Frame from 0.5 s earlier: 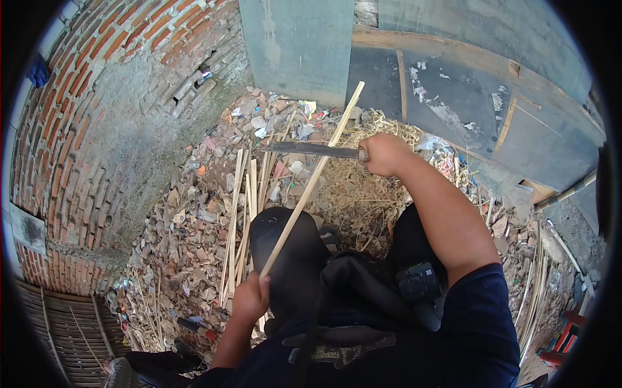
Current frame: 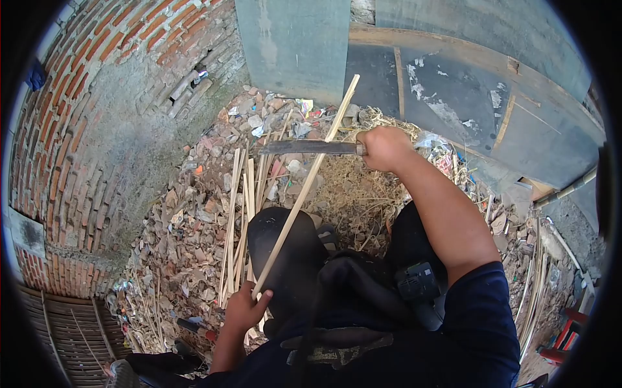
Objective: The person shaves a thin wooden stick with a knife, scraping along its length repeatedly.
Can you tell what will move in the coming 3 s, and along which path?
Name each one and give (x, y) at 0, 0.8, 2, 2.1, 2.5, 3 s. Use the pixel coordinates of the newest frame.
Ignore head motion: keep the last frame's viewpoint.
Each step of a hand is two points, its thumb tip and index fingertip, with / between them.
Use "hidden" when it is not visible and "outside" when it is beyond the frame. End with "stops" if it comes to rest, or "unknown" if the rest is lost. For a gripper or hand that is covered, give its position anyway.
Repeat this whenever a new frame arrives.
long thin wooden stick: (307, 185) (313, 182) (320, 177) (319, 176) (319, 171) (314, 171)
large steel knife: (321, 147) (328, 141) (315, 177) (308, 193) (332, 126) (317, 157)
right hand: (372, 158)/(367, 148) (376, 155)/(375, 148) (366, 178)/(361, 169) (364, 183)/(356, 177) (371, 154)/(369, 148) (371, 161)/(366, 156)

